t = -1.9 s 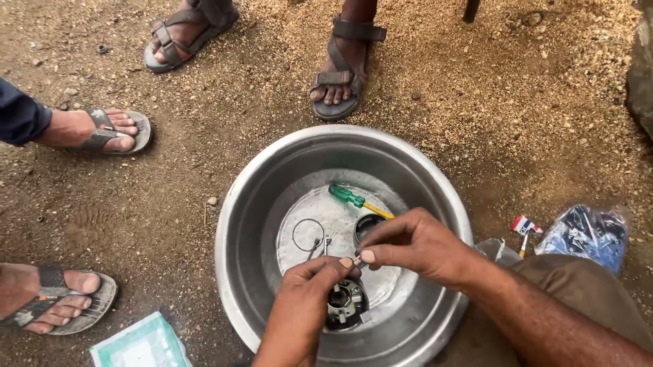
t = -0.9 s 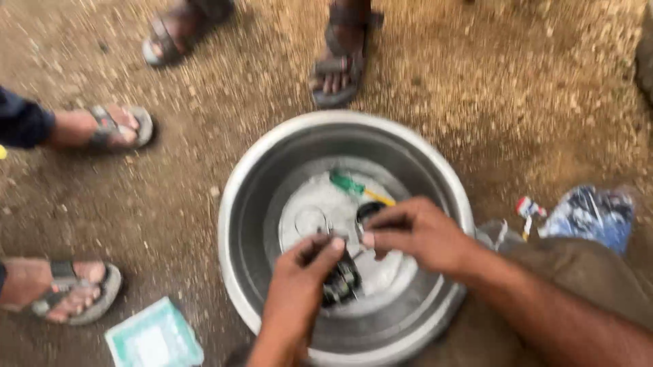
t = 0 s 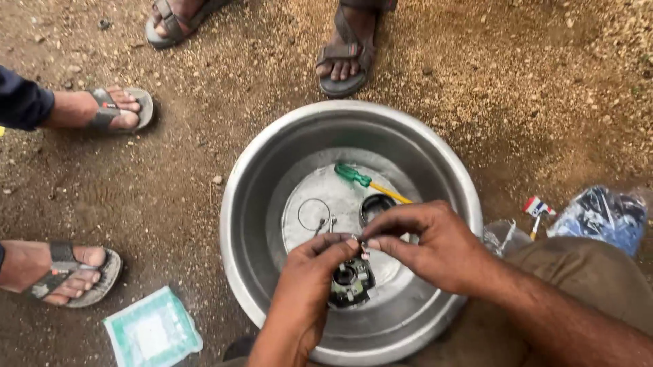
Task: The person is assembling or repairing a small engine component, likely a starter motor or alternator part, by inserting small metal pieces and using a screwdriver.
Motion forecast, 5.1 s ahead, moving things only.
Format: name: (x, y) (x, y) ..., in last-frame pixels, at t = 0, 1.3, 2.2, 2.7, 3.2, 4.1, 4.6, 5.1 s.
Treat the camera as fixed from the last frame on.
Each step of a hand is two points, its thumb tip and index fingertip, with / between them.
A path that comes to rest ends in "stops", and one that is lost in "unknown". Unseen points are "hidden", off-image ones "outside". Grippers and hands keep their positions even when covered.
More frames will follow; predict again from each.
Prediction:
round starter motor brush holder cap: (348, 281) (352, 284) (347, 262) (353, 256) (355, 255) (359, 249) (362, 243) (362, 248)
left hand: (351, 244)/(358, 243) (360, 249)/(364, 241) (320, 214)/(349, 226) (329, 220)/(357, 223) (334, 220)/(361, 227) (328, 222)/(357, 218) (352, 258)/(353, 217) (349, 263)/(358, 222)
right hand: (376, 244)/(368, 234) (363, 249)/(362, 243) (369, 274)/(358, 266) (358, 277)/(360, 259) (360, 275)/(366, 246) (367, 268)/(371, 242) (368, 268)/(375, 255) (364, 277)/(367, 263)

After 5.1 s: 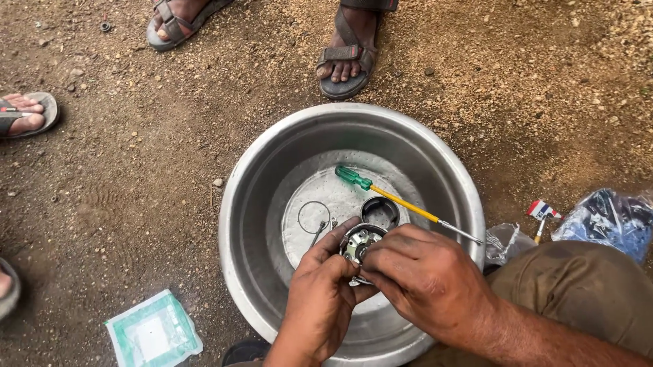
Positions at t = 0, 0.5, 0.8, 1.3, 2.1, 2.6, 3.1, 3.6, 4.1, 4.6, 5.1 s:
green and yellow screwdriver: (402, 202) (402, 202) (398, 201) (436, 116) (544, 219) (528, 220) (489, 249) (458, 234) (474, 251) (465, 253) (442, 288)
round starter motor brush holder cap: (364, 251) (365, 259) (367, 257) (371, 259) (384, 268) (384, 270) (384, 273) (383, 271) (378, 272) stops
left hand: (351, 267)/(359, 224) (345, 270)/(358, 226) (348, 269)/(363, 225) (363, 274)/(366, 223) (361, 287)/(375, 233) (360, 284)/(376, 233) (364, 280)/(379, 235) (362, 276)/(373, 235) (361, 278)/(370, 236) (363, 280)/(370, 237) (363, 279)/(370, 242)
right hand: (368, 280)/(371, 266) (394, 233)/(389, 218) (417, 221)/(406, 199) (457, 163)/(445, 151) (447, 271)/(443, 242) (436, 275)/(433, 248) (404, 300)/(402, 256) (415, 299)/(405, 252) (420, 297)/(411, 256) (417, 295)/(410, 261) (412, 310)/(396, 262)

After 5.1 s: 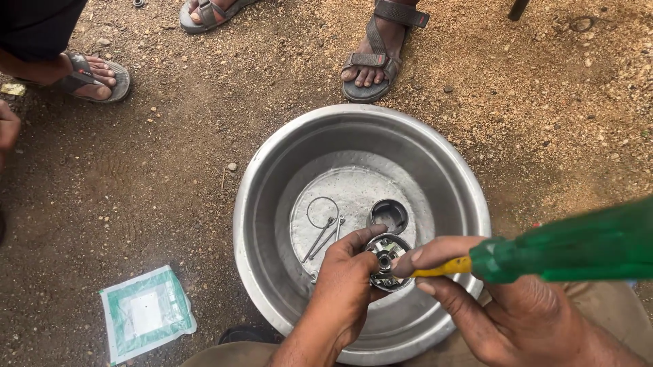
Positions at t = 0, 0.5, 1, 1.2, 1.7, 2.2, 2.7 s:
green and yellow screwdriver: (469, 265) (471, 259) (507, 260) (476, 249) (465, 237) (491, 247) (452, 268)
right hand: (433, 286)/(434, 232) (424, 291)/(455, 245) (421, 284)/(421, 230) (404, 281)/(423, 228) (410, 276)/(417, 241) (416, 283)/(422, 226) (399, 293)/(417, 263)

